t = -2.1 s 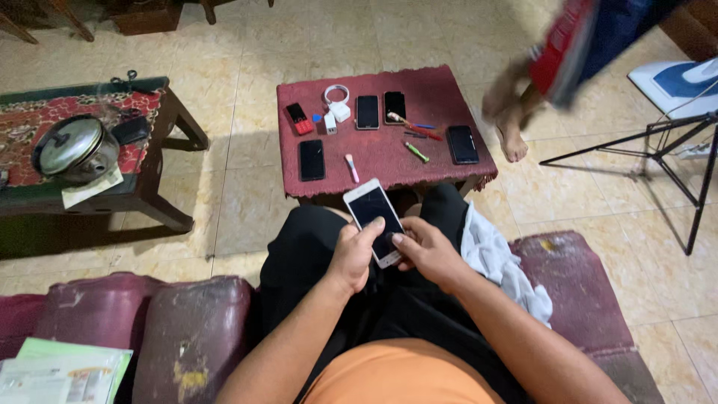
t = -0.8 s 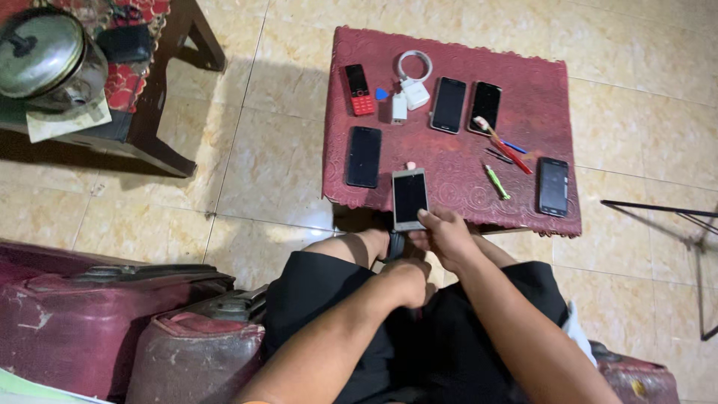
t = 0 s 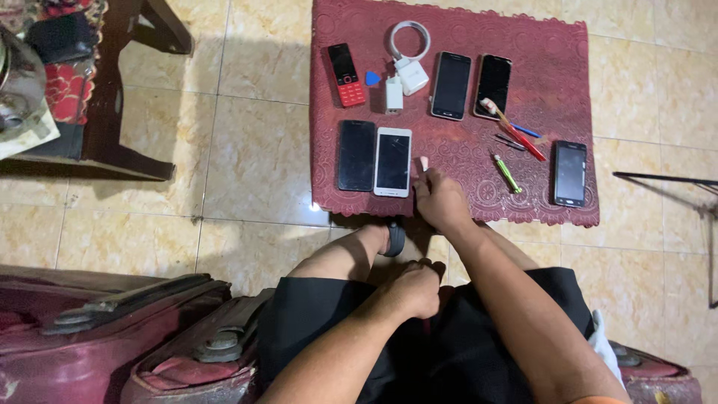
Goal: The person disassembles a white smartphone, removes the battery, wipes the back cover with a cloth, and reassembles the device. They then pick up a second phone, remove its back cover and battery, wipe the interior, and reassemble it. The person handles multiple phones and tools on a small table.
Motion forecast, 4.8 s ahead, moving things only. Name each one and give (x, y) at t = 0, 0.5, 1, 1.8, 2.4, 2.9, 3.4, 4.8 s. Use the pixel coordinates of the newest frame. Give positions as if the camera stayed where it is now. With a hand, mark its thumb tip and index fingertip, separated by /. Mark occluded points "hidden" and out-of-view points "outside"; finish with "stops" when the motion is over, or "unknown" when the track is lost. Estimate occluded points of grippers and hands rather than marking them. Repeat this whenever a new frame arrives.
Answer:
gold Samsung smartphone with black front: (570, 173) (570, 173) (570, 173) (574, 175) (523, 194) (399, 197) (397, 185) (426, 199)
small pink brush: (424, 169) (415, 178) (424, 180) (424, 180) (424, 180) (424, 180) (425, 185) (438, 192)
left hand: (435, 293)/(432, 279) (431, 299)/(431, 285) (441, 287)/(430, 270) (429, 275)/(413, 258) (461, 214)/(465, 214) (403, 175)/(418, 191) (372, 163)/(412, 173) (402, 174)/(434, 184)
right hand: (416, 181)/(424, 178) (417, 199)/(433, 194) (475, 179)/(489, 176) (557, 193)/(585, 185) (555, 216)/(517, 202) (434, 239)/(425, 224) (436, 201)/(441, 191) (458, 205)/(447, 191)

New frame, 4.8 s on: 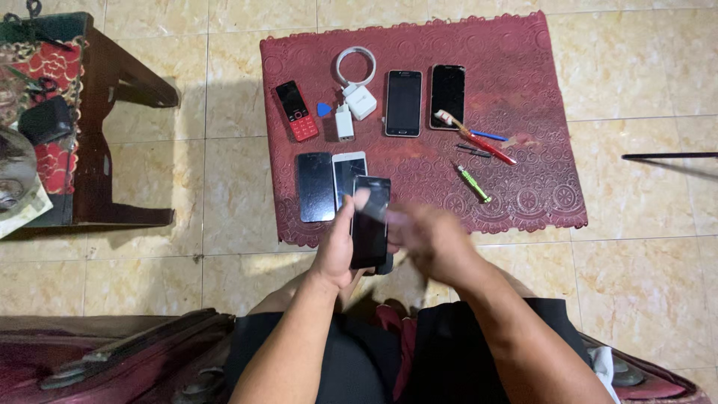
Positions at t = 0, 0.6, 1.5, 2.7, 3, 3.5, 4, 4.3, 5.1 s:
gold Samsung smartphone with black front: (370, 221) (355, 212) (353, 213) (349, 215) (360, 218) (379, 231) (366, 217) (347, 217) (362, 224)
small pink brush: (384, 212) (390, 211) (399, 208) (388, 220) (389, 257) (400, 194) (410, 202) (383, 242) (411, 205)
gold phone back cover: hidden hidden hidden hidden hidden hidden hidden (349, 217) (362, 224)
left hand: (344, 199)/(383, 202) (324, 189)/(373, 199) (323, 193)/(368, 194) (319, 191)/(363, 192) (332, 194)/(379, 205) (355, 203)/(398, 214) (358, 209)/(367, 198) (320, 199)/(365, 190) (344, 199)/(380, 197)
right hand: (400, 225)/(389, 212) (400, 257)/(383, 251) (413, 221)/(403, 207) (407, 223)/(400, 214) (404, 252)/(392, 245) (422, 201)/(419, 187) (419, 209)/(410, 198) (400, 249)/(381, 238) (429, 216)/(419, 205)

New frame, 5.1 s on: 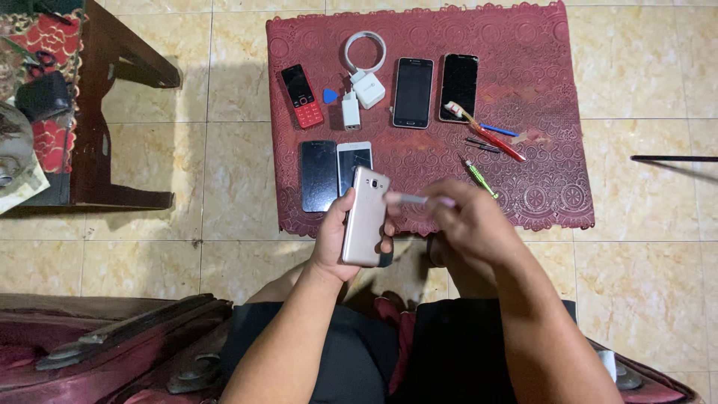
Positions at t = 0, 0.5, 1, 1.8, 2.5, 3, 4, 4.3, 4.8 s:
gold Samsung smartphone with black front: (366, 217) (361, 212) (362, 218) (390, 249) (408, 275) (363, 238) (437, 319) (390, 256) (401, 271)
small pink brush: (417, 200) (434, 175) (431, 191) stops
white cloth: (607, 362) (607, 362) (607, 362) (510, 349) (452, 264) (402, 324) (484, 391) outside hidden
gold phone back cover: (366, 217) (361, 212) (363, 218) (390, 249) (408, 275) (363, 238) (437, 319) (390, 256) (401, 271)
left hand: (348, 190)/(384, 190) (345, 187)/(375, 190) (347, 192)/(372, 198) (373, 218)/(401, 226) (405, 248)/(438, 260) (342, 215)/(380, 221) (440, 291)/(470, 325) (376, 226)/(417, 247) (390, 237)/(432, 247)
right hand: (434, 211)/(424, 200) (438, 191)/(439, 168) (539, 270)/(542, 236) (517, 375)/(526, 349) (462, 212)/(461, 199) (414, 321)/(413, 289) (499, 403)/(504, 364) outside (452, 238)/(447, 210)

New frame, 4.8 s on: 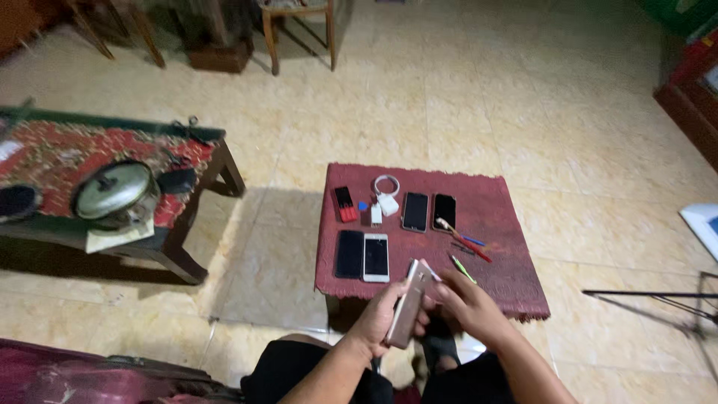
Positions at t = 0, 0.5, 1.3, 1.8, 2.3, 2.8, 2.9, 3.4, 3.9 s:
gold Samsung smartphone with black front: (408, 304) (411, 286) (401, 290) (403, 294) (403, 293) (401, 291) (401, 291) (397, 291) (383, 294)
gold phone back cover: (408, 304) hidden hidden hidden hidden hidden hidden (411, 288) (407, 297)
left hand: (403, 277)/(428, 290) (421, 273)/(428, 276) (404, 295)/(402, 274) (409, 295)/(402, 274) (412, 298)/(405, 273) (413, 301)/(401, 272) (413, 302)/(400, 272) (407, 298)/(399, 271) (382, 282)/(393, 281)
right hand: (440, 288)/(436, 277) (421, 268)/(412, 261) (413, 288)/(406, 266) (421, 290)/(407, 266) (424, 290)/(407, 266) (422, 294)/(405, 267) (421, 295)/(405, 266) (421, 290)/(406, 264) (416, 290)/(410, 269)

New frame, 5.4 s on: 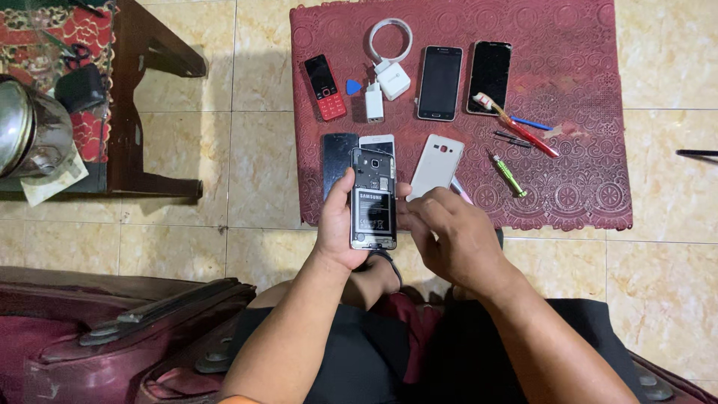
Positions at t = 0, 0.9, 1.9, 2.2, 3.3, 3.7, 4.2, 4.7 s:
gold Samsung smartphone with black front: (374, 199) (385, 206) (384, 203) (391, 216) (380, 208) (378, 204) (372, 201) (366, 196)
small pink brush: (461, 191) (461, 191) (461, 191) (461, 191) (461, 191) (461, 191) (460, 189) (474, 168)
Samsung phone battery: (374, 212) (385, 220) (385, 218) (395, 228) (418, 194) (480, 168) stops
left hand: (347, 171)/(389, 172) (370, 180)/(399, 185) (366, 180)/(394, 186) (372, 187)/(394, 195) (366, 182)/(394, 194) (359, 177)/(391, 188) (344, 171)/(390, 180) (337, 169)/(385, 175)
right hand: (412, 221)/(406, 211) (397, 251)/(394, 241) (391, 252)/(387, 229) (402, 228)/(396, 209) (428, 206)/(426, 181) (484, 169)/(493, 151) (473, 197)/(478, 192) (505, 173)/(503, 165)

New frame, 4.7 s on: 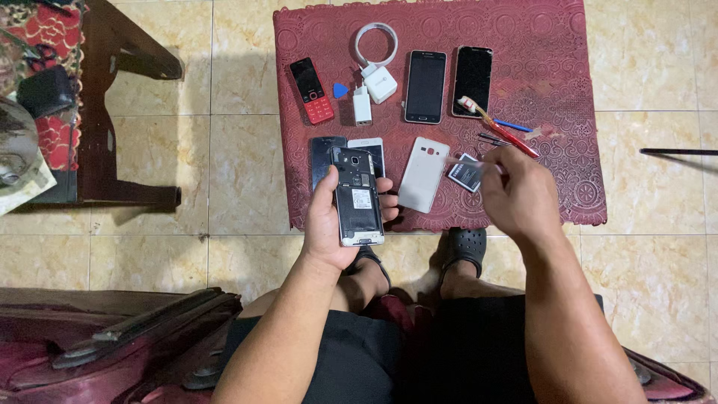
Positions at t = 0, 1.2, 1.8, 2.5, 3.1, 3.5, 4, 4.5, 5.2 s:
gold Samsung smartphone with black front: (358, 196) (374, 206) (381, 212) (381, 214) (384, 217) (386, 218) (391, 225) (372, 206) (375, 207)
small pink brush: (471, 164) (426, 200) (436, 199) (435, 212) (456, 199) (467, 179) (454, 201) (442, 222) (420, 232)
left hand: (328, 170)/(375, 175) (353, 180)/(396, 189) (360, 185)/(402, 198) (361, 186)/(399, 191) (365, 186)/(410, 191) (366, 187)/(413, 190) (377, 194)/(420, 204) (350, 181)/(393, 184) (351, 176)/(401, 191)
right hand: (492, 171)/(489, 163) (430, 221)/(414, 208) (433, 217)/(423, 197) (438, 224)/(424, 208) (451, 210)/(438, 197) (459, 202)/(444, 190) (485, 180)/(483, 180) (432, 232)/(423, 222) (414, 237)/(406, 229)

